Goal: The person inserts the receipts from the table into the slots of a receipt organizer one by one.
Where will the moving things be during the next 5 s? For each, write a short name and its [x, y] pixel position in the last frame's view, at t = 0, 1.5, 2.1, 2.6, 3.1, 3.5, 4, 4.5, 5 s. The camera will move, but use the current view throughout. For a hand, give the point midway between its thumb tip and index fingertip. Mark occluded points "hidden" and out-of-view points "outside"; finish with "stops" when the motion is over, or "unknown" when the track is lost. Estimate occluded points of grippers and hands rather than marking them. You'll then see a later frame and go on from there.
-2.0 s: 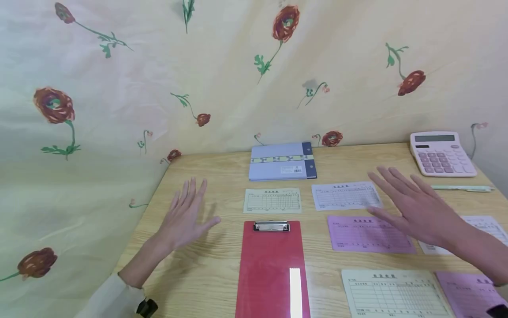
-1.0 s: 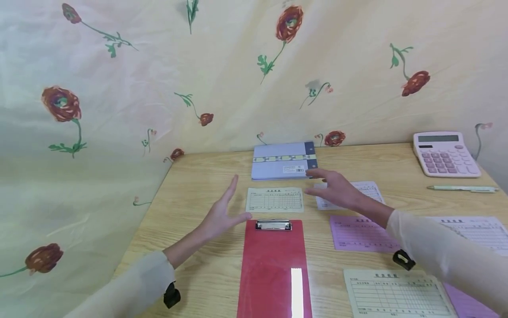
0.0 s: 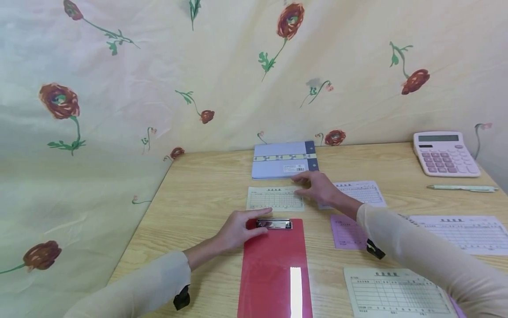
small pale green receipt: [275, 199] [276, 195] [275, 185] [278, 184] [284, 235] [283, 252] [279, 253] [279, 252] [276, 250]
right hand: [302, 187] [303, 188] [303, 175] [311, 172] [309, 213] [305, 230] stops

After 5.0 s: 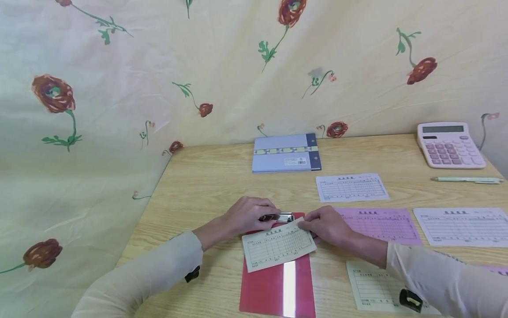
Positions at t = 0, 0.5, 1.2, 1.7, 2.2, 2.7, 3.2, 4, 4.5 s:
small pale green receipt: [279, 246] [278, 244] [276, 237] [276, 234] stops
red clipboard with metal clip: [277, 274] [278, 272] [278, 265] stops
right hand: [307, 227] [306, 226] [307, 224] [307, 222] [308, 223] [308, 223] [308, 223] [309, 221] [320, 195]

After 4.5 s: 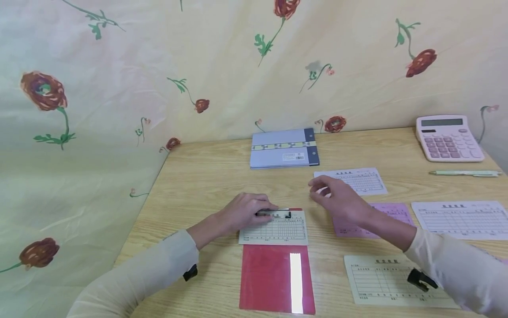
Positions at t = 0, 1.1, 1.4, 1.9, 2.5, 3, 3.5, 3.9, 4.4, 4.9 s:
small white receipt: [354, 181] [354, 181] [354, 181] [354, 181] [352, 181] [352, 178] [351, 179] [347, 184] [335, 172] [313, 202]
right hand: [318, 190] [375, 164] [385, 166] [381, 170] [381, 170] [384, 171] [383, 169] [377, 166] [367, 157] [343, 184]

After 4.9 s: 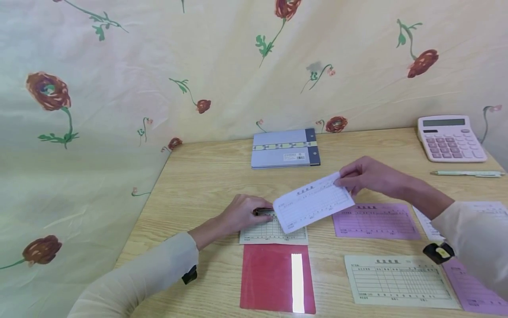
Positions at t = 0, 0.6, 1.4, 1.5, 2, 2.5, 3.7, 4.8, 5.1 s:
small white receipt: [314, 202] [291, 237] [280, 247] [278, 245] [274, 239] [274, 238] [272, 230] stops
right hand: [344, 184] [319, 222] [309, 229] [308, 228] [306, 228] [306, 227] [306, 223] stops

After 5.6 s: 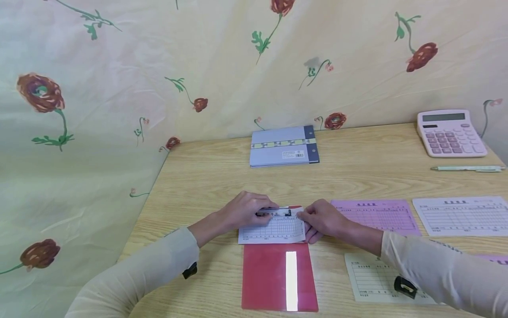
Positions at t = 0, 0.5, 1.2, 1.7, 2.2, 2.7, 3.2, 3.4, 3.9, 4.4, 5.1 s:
small purple receipt: [375, 216] [375, 216] [375, 216] [375, 216] [375, 216] [374, 217] [374, 212] [373, 209] [376, 209] [382, 200] [353, 209]
right hand: [305, 222] [314, 202] [354, 177] [399, 197] [407, 205] [408, 203] [407, 203] [409, 204] [412, 200] [416, 186] [380, 183]

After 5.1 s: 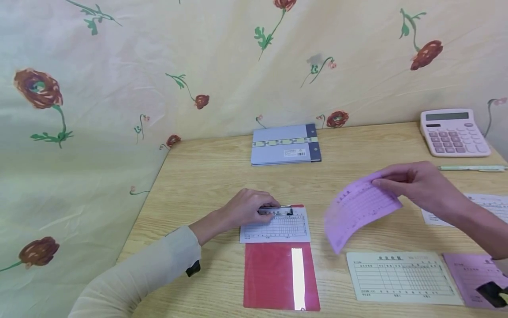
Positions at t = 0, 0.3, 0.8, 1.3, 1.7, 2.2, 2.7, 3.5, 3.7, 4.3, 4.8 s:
small purple receipt: [360, 208] [327, 224] [311, 235] [301, 247] [282, 247] [277, 240] [277, 236] [275, 226] stops
red clipboard with metal clip: [280, 255] [280, 255] [280, 255] [280, 255] [280, 255] [279, 269] [280, 262] [280, 256] stops
right hand: [384, 182] [351, 198] [336, 215] [324, 223] [307, 224] [307, 222] stops

